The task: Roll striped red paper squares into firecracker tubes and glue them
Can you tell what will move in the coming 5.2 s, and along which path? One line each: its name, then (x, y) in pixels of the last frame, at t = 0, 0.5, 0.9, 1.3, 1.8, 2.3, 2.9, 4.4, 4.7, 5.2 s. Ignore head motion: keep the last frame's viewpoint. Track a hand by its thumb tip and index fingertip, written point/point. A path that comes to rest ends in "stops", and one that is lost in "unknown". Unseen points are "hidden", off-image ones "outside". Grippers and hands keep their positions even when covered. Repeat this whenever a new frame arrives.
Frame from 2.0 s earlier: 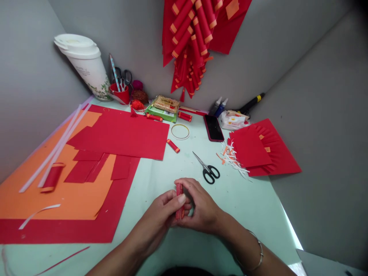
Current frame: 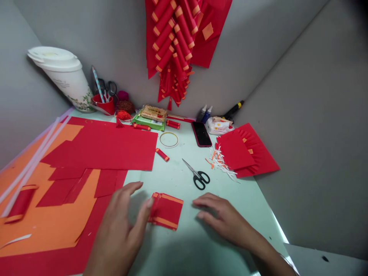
red paper tube with orange ends: (163, 155) (163, 155) (163, 155) (163, 155) (161, 157) (159, 195) (158, 200) (166, 195) stops
left hand: (152, 200)/(144, 186) (120, 182)/(133, 178) (122, 182)/(135, 180) (133, 186)/(140, 185) (145, 193)/(147, 193) (156, 198)/(156, 191) (160, 200)/(157, 198) (163, 196)/(164, 198) stops
right hand: (200, 213)/(192, 204) (321, 161)/(302, 161) outside/(336, 138) (191, 156)/(190, 153) (164, 161)/(165, 160) (164, 200)/(161, 198) (163, 208)/(160, 201) (168, 199)/(175, 190) (169, 199)/(175, 190) (167, 200)/(173, 193)

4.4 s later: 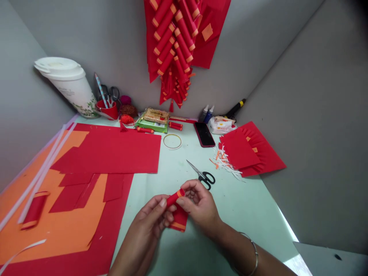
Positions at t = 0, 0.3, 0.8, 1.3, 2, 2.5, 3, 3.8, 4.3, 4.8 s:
red paper tube with orange ends: (174, 198) (175, 198) (173, 198) (175, 198) (172, 201) (173, 202) (174, 203) (166, 199) (164, 197) (163, 202)
left hand: (170, 198)/(171, 200) (172, 200)/(174, 202) (170, 200)/(173, 202) (170, 201)/(169, 198) (171, 201)/(166, 199) (173, 203)/(171, 199) (175, 205)/(174, 202) (162, 197)/(159, 196) (157, 193)/(154, 193) (155, 195)/(154, 194)
right hand: (176, 201)/(181, 192) (176, 201)/(181, 192) (175, 203)/(180, 195) (177, 202)/(180, 194) (175, 207)/(178, 192) (176, 205)/(176, 194) (174, 211)/(174, 197) (176, 207)/(176, 198) (172, 203)/(169, 200) (182, 162)/(179, 157)

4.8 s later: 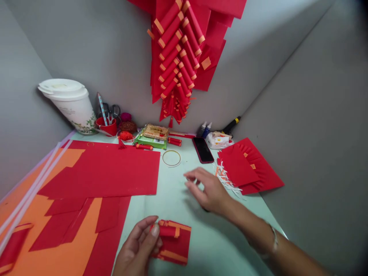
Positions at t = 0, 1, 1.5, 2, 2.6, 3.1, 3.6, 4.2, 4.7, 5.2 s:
red paper tube with orange ends: (167, 232) (166, 235) (166, 233) (185, 239) (175, 235) (175, 229) (174, 234) (170, 232) (169, 232) (166, 229)
red paper tube with orange ends: (174, 143) (181, 201) (174, 231) (169, 237) (156, 237) (150, 234) (149, 238) (148, 239) (146, 237) (143, 244)
red paper tube with orange ends: (175, 140) (190, 195) (181, 224) (175, 231) (163, 228) (156, 226) (156, 232) (155, 231) (153, 232) (152, 237)
left hand: (158, 224)/(156, 219) (160, 225)/(159, 222) (169, 227)/(161, 215) (191, 252)/(176, 215) (173, 228)/(174, 215) (170, 223)/(169, 215) (175, 227)/(174, 216) (170, 222)/(168, 218) (166, 224)/(164, 218) (158, 220)/(157, 215)
right hand: (186, 184)/(182, 178) (179, 199)/(177, 202) (172, 243)/(167, 237) unknown

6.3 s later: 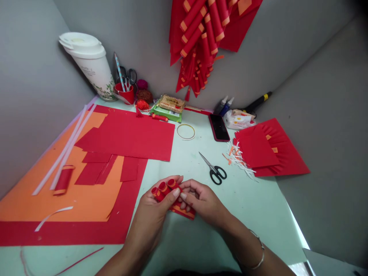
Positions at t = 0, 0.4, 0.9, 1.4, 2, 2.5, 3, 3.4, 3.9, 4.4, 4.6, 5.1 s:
red paper tube with orange ends: (174, 186) (174, 187) (185, 190) (189, 192) (195, 192) (194, 190) (193, 196) (192, 201) (186, 197) (187, 201) stops
red paper tube with orange ends: (158, 194) (159, 198) (171, 201) (172, 201) (175, 197) (172, 194) (181, 202) (188, 185) (185, 183) (185, 188) (183, 190) (186, 191)
red paper tube with orange ends: (165, 189) (166, 191) (177, 194) (180, 194) (184, 196) (184, 193) (182, 194) (181, 196) (174, 193) (176, 197) stops
left hand: (180, 186)/(176, 177) (180, 188)/(180, 179) (189, 195)/(192, 184) (197, 201)/(197, 199) (196, 202)/(196, 195) (190, 196)/(190, 189) (198, 209)/(196, 212) (193, 198)/(191, 189) (184, 189)/(183, 183) (188, 195)/(187, 182) (188, 194)/(188, 182) (185, 195)/(192, 186)
right hand: (179, 195)/(177, 193) (186, 191)/(182, 187) (189, 193)/(183, 191) (186, 200)/(181, 185) (190, 199)/(187, 190) (191, 194)/(190, 189) (189, 202)/(182, 186) (195, 183)/(195, 179) (194, 179)/(194, 182) (192, 180)/(190, 189) (190, 182)/(187, 183) (189, 195)/(182, 188)

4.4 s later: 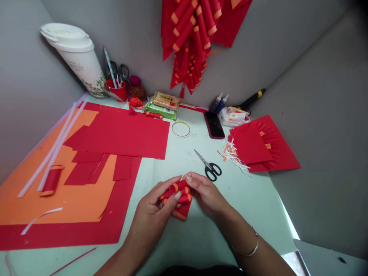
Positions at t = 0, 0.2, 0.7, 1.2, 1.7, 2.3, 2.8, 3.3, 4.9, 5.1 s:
red paper tube with orange ends: (181, 199) (181, 200) (181, 201) (181, 202) (177, 197) (167, 195) (168, 196) stops
red paper tube with orange ends: (179, 186) (177, 188) (180, 189) (185, 180) (179, 182) (174, 182) stops
red paper tube with orange ends: (170, 195) (168, 196) (170, 196) (174, 193) (175, 189) (179, 187) stops
left hand: (182, 193)/(181, 180) (182, 192)/(182, 180) (179, 193)/(186, 184) (183, 190)/(178, 180) (177, 184)/(178, 180) (169, 182)/(171, 179) (170, 182)/(174, 178) (172, 180)/(171, 177) (172, 181)/(175, 182) (174, 180)/(175, 182)
right hand: (185, 177)/(184, 187) (184, 180)/(181, 181) (183, 193)/(176, 186) (191, 183)/(188, 179) (189, 184)/(187, 179) (183, 193)/(181, 177) (181, 193)/(181, 176) (179, 198)/(177, 184) (183, 194)/(181, 179) (179, 201)/(180, 179)

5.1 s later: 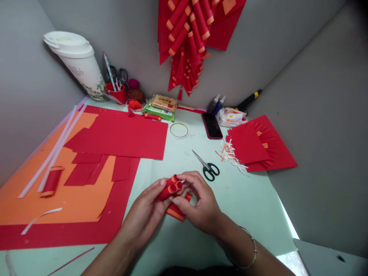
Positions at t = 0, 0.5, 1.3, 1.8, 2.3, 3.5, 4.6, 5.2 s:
red paper tube with orange ends: (166, 192) (167, 193) (169, 192) (167, 194) (186, 169) (174, 182) (178, 184) (105, 171)
red paper tube with orange ends: (171, 181) (171, 182) (169, 185) (167, 186) (185, 162) (175, 174) (177, 177) (104, 163)
red paper tube with orange ends: (178, 186) (180, 186) hidden hidden (174, 164) hidden hidden hidden
left hand: (171, 180)/(172, 181) (170, 179)/(170, 181) (167, 181)/(168, 183) (149, 179)/(161, 172) (150, 180)/(155, 175) (159, 181)/(157, 178) (163, 183)/(161, 182) (155, 198)/(157, 204)
right hand: (175, 200)/(176, 178) (184, 193)/(181, 182) (182, 191)/(174, 186) (179, 191)/(174, 188) (193, 170)/(192, 168) (185, 180)/(185, 179) (188, 181)/(186, 178) (123, 165)/(115, 164)

